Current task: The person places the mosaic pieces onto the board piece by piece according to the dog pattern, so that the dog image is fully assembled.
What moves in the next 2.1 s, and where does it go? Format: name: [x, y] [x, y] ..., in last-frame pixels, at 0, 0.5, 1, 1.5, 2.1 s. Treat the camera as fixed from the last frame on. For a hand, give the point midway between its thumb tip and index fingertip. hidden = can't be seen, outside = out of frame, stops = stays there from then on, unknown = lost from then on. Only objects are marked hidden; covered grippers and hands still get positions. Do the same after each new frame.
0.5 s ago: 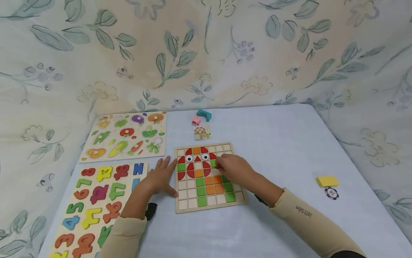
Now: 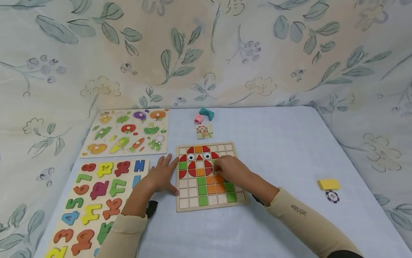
right hand: [216, 173] [217, 172] [233, 167] [249, 181] unknown

